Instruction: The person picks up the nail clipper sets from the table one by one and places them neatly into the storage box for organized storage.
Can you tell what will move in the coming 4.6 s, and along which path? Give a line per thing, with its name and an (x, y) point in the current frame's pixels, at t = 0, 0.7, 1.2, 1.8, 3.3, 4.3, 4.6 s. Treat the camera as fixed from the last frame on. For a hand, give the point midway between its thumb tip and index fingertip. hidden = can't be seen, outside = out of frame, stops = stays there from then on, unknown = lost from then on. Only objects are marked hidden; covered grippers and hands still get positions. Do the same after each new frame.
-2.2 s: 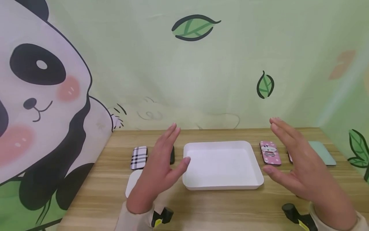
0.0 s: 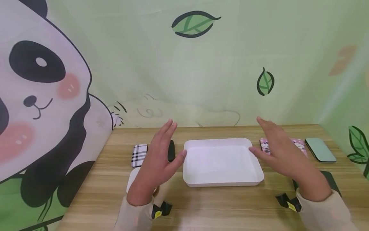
left hand: (179, 136) (180, 137) (180, 138) (182, 140) (186, 143) (167, 156) (161, 161)
right hand: (246, 132) (242, 136) (241, 141) (241, 150) stops

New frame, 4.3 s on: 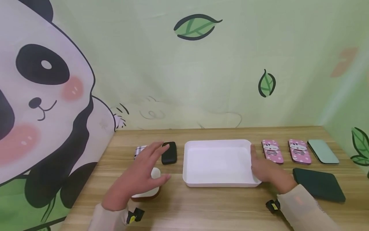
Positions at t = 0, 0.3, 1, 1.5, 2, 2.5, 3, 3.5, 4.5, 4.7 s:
white and brown square nail clipper case: (148, 184) (148, 184) (148, 184) (151, 181) (150, 183) (152, 183) (154, 180) (158, 176) (181, 159) (187, 157)
left hand: (169, 157) (163, 162) (153, 176) (154, 178) (153, 180) (153, 180) (154, 178) (157, 173) (175, 158) (179, 156)

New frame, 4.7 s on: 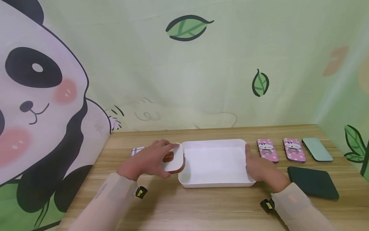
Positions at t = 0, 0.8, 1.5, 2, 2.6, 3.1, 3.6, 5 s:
white and brown square nail clipper case: (171, 158) (189, 152) (197, 152) (195, 154) stops
left hand: (174, 157) (192, 151) (199, 151) (198, 153) stops

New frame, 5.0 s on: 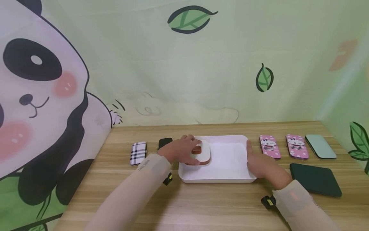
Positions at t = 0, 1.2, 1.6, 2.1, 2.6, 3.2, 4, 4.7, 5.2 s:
small black nail clipper case: (165, 144) (165, 144) (167, 148) (167, 149) (167, 149) (166, 145) (177, 140) (198, 138) (208, 139)
left hand: (198, 150) (176, 143) (172, 146) (170, 147) (170, 146) (170, 143) (180, 138) (197, 135) (206, 137)

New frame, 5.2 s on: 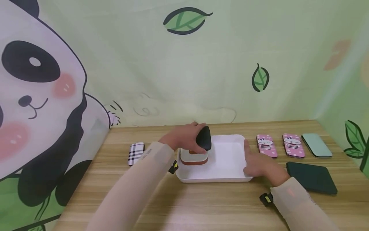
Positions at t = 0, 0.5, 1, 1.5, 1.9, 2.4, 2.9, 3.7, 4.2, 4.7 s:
small black nail clipper case: (204, 139) (219, 140) (227, 145) (232, 149) (236, 153) (238, 155) (238, 156) (239, 154) stops
left hand: (203, 136) (217, 139) (225, 143) (229, 148) (232, 151) stops

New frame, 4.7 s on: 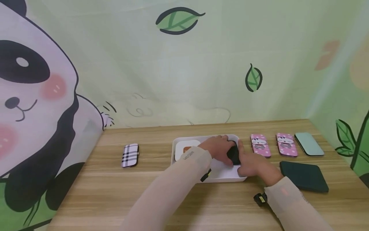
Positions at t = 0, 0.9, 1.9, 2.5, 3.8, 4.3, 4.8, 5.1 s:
plaid nail clipper case: (130, 155) (130, 155) (130, 155) (130, 155) (131, 156) (132, 156) (136, 151) (140, 146)
left hand: (227, 153) (207, 140) (171, 136) (150, 143) (137, 153) (138, 154) (141, 149) (146, 145)

